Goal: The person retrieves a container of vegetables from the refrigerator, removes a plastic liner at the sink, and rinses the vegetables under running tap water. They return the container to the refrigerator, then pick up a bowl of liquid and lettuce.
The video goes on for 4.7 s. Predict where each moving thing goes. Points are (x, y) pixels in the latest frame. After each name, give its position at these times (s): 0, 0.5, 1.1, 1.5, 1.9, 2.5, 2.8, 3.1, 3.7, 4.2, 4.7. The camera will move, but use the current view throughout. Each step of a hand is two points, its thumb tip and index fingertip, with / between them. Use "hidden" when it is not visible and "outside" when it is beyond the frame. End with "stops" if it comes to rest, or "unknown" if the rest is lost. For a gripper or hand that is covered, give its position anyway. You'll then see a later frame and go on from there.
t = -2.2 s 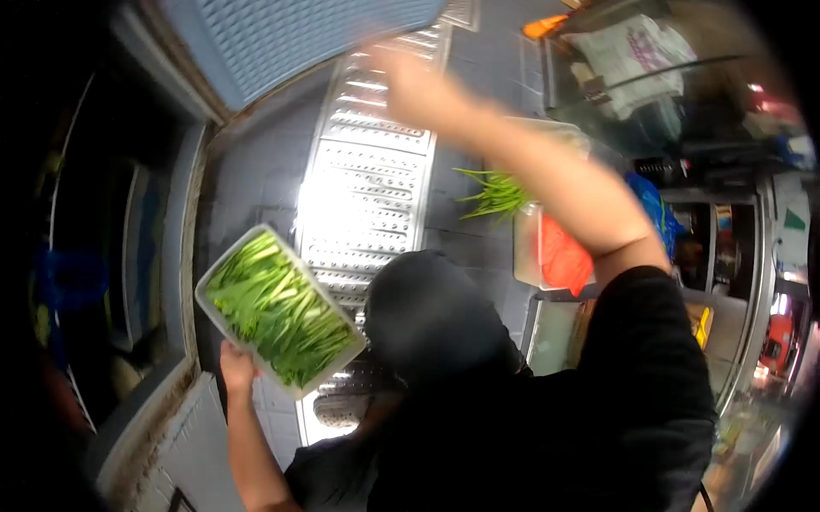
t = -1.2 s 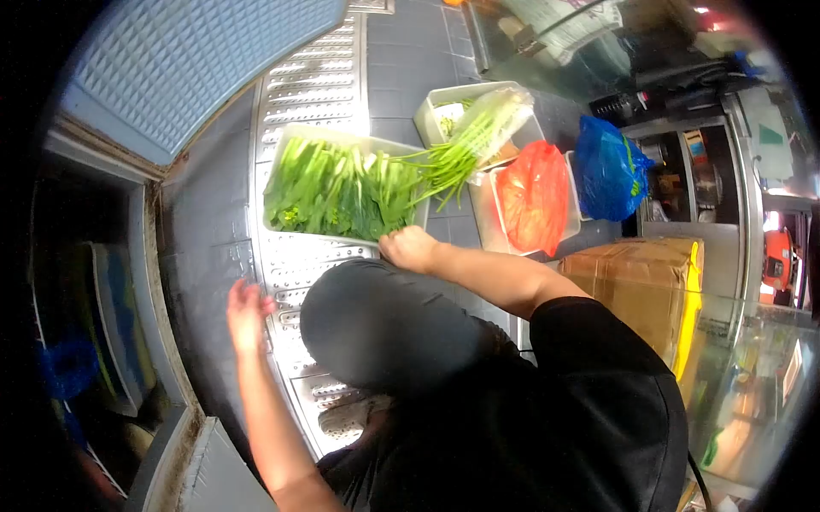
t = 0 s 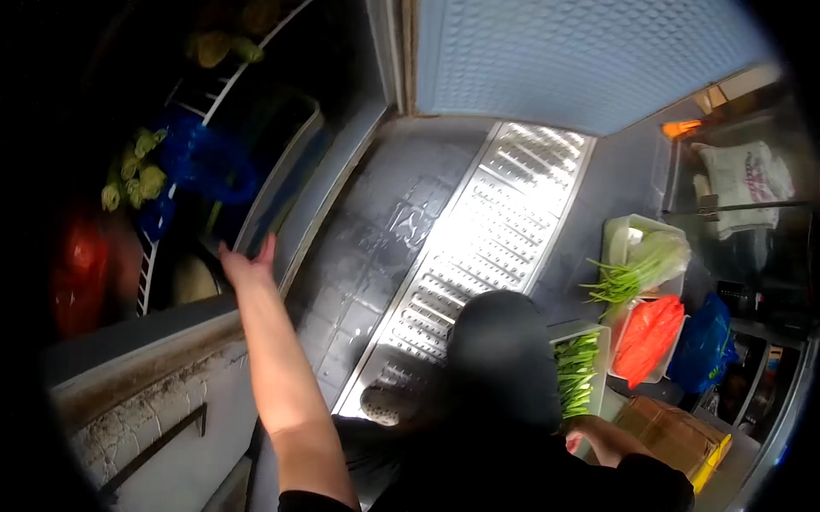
plastic tub of peeled green stalks: (266, 173) (267, 178) (281, 210) (289, 217) (318, 221) (375, 267) (388, 282) (419, 304) hidden hidden hidden
blue plastic liner: (290, 183) (297, 186) (300, 217) (302, 228) (333, 234) (383, 282) (386, 299) (422, 314) hidden hidden hidden
left hand: (221, 238)/(241, 236) (245, 248)/(244, 246) (302, 298)/(304, 302) (271, 303)/(272, 308) (269, 307)/(272, 312) (280, 351)/(286, 348) (292, 369)/(294, 369) (314, 400)/(316, 404) unknown
right hand: (554, 447)/(553, 447) (531, 232)/(532, 224) (316, 109)/(320, 86) (318, 120)/(321, 115) (353, 147)/(365, 143) (470, 211)/(474, 210) (476, 222)/(480, 223) (524, 239)/(529, 238) unknown

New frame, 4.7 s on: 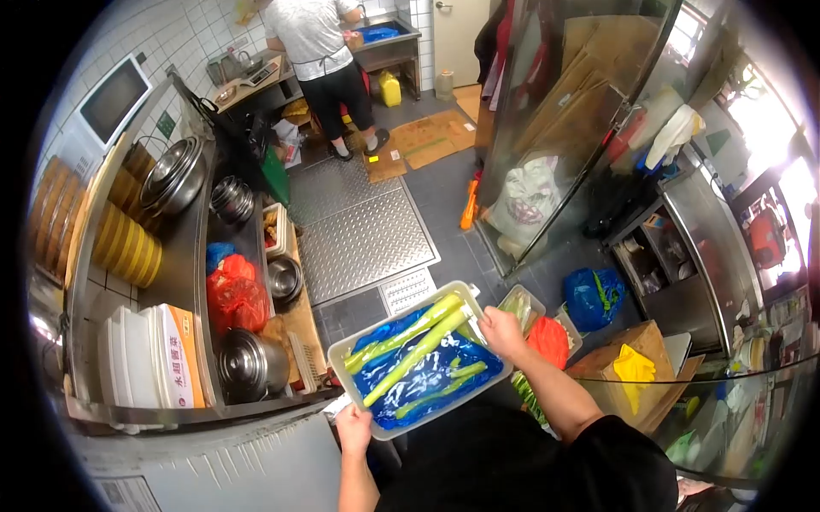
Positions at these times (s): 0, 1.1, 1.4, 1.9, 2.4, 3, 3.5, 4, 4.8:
plastic tub of peeled green stalks: (420, 360) (351, 266) (336, 254) (337, 247) (377, 258) (399, 241) (340, 175) (327, 108) (397, 42)
blue plastic liner: (423, 366) (358, 270) (345, 256) (345, 242) (384, 254) (402, 239) (348, 173) (328, 112) (399, 47)
left hand: (366, 416)/(364, 420) (341, 359)/(344, 357) (354, 345)/(357, 342) (417, 290)/(413, 289) (468, 284)/(469, 281) (491, 267)/(490, 264) (401, 208)/(405, 207) (312, 144)/(314, 145) (364, 62)/(365, 61)
right hand: (481, 321)/(492, 325) (366, 211)/(366, 210) (338, 201)/(339, 198) (303, 212)/(303, 208) (330, 228)/(329, 222) (349, 213)/(350, 209) (317, 152)/(318, 153) (342, 90)/(342, 89) (426, 36)/(428, 36)

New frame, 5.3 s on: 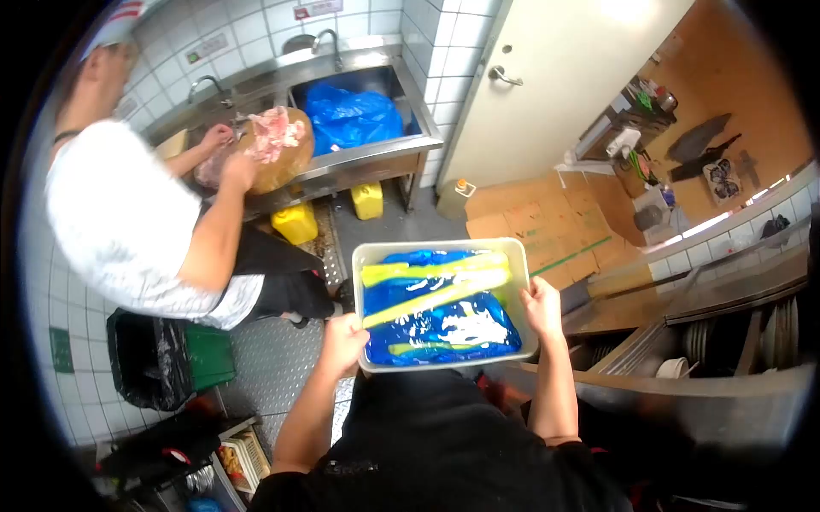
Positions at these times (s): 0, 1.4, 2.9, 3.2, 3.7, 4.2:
plastic tub of peeled green stalks: (443, 305) (411, 113) stops
blue plastic liner: (441, 315) (414, 113) (425, 56) (425, 35) (411, 22) (403, 26)
left hand: (361, 332)/(357, 336) (373, 138)/(373, 140) (428, 57)/(411, 51) (413, 30)/(409, 31) outside (404, 15)/(388, 11)
right hand: (522, 292)/(529, 291) (452, 93)/(457, 91) (419, 37)/(423, 42) (419, 5)/(417, 10) (423, 52)/(416, 42) (408, 26)/(404, 28)

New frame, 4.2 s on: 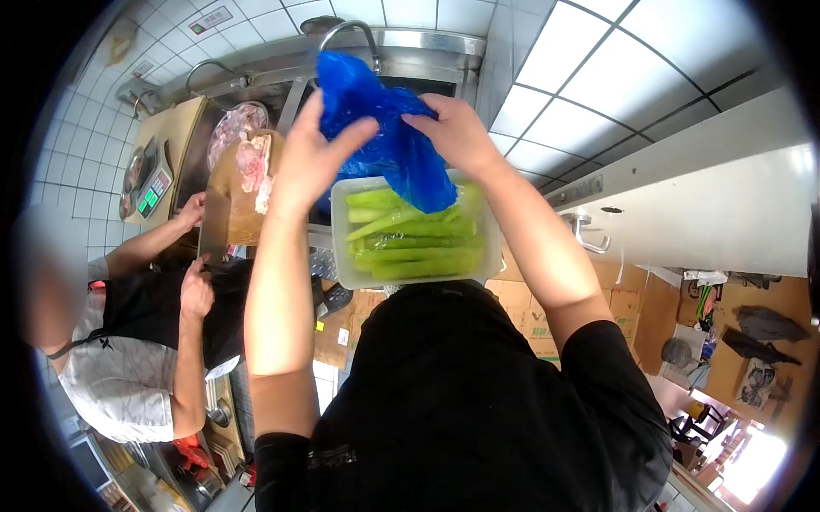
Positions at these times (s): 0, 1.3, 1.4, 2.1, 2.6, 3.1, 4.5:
blue plastic liner: (387, 131) (359, 41) (362, 41) (383, 46) (394, 46) (400, 53) (392, 97)
left hand: (374, 123)/(356, 88) (373, 109)/(355, 98) (364, 107)/(357, 104) (353, 107)/(349, 97) (372, 118)/(369, 111) (381, 123)/(378, 115) (385, 98)/(386, 95)
right hand: (409, 119)/(408, 114) outside/(360, 18) outside/(366, 12) (393, 22)/(392, 28) (401, 54)/(410, 45) (405, 63)/(416, 49) (439, 97)/(431, 114)

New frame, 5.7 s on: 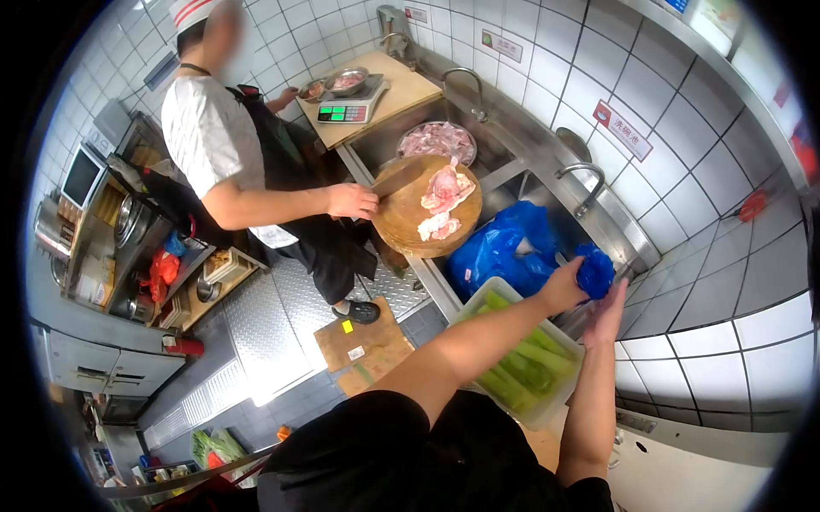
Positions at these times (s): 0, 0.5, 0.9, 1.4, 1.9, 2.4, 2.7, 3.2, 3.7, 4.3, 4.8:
blue plastic liner: (593, 271) (584, 275) (605, 273) (654, 227) (649, 219) (630, 253) (623, 245) (527, 247) (281, 406) (103, 306) (273, 380)
left hand: (595, 292)/(592, 261) (582, 281)/(582, 268) (586, 302)/(593, 263) (511, 314)/(520, 293) (436, 339)/(440, 325) (429, 347)/(430, 334) (422, 351)/(424, 337) (408, 346)/(400, 315) (275, 409)/(276, 396) (102, 308)/(103, 306) (270, 383)/(273, 373)
right hand: (623, 281)/(607, 273) (619, 282)/(601, 269) (604, 271)/(602, 266) (657, 230)/(665, 218) (656, 222)/(663, 219) (630, 258)/(644, 249) (625, 253)/(636, 240) (529, 257)/(524, 245) (325, 400)/(306, 371) (473, 341)/(470, 320) (451, 341)/(448, 315)

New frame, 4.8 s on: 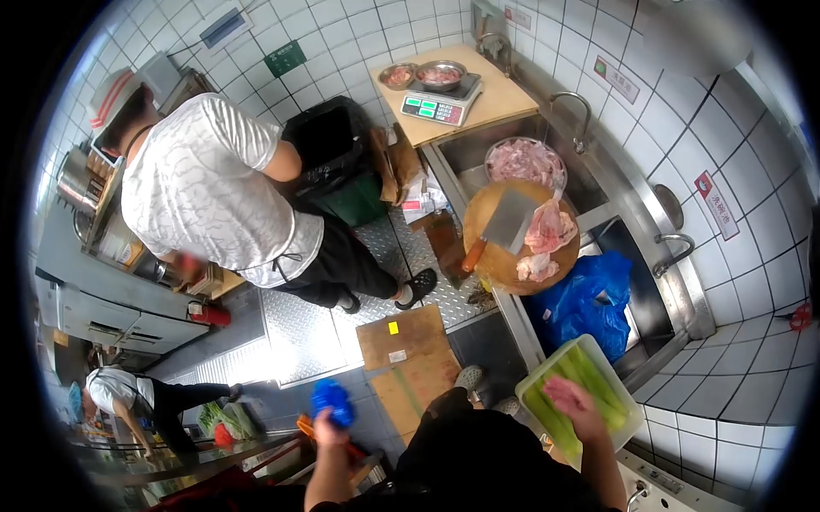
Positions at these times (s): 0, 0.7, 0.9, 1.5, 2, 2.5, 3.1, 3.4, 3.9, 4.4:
plastic tub of peeled green stalks: (579, 397) (579, 397) (570, 410) (559, 398) (573, 344) (591, 316) (592, 319) (589, 321) (588, 320) (590, 313)
blue plastic liner: (332, 402) (360, 136) hidden hidden hidden hidden hidden hidden hidden hidden
left hand: (331, 408)/(334, 394) (415, 150)/(415, 147) (549, 319)/(552, 303) (558, 361)/(556, 354) (580, 295)/(584, 290) (606, 259)/(605, 256) (607, 272)/(606, 269) (602, 279)/(601, 276) (604, 278)/(604, 275) (616, 264)/(616, 262)
right hand: (555, 406)/(554, 378) (592, 440)/(603, 429) (603, 468)/(616, 468) (616, 440)/(616, 447) (636, 391)/(637, 394) (639, 363)/(661, 346) (644, 361)/(664, 340) (644, 356)/(662, 332) (641, 354)/(655, 333) (640, 354)/(653, 336)

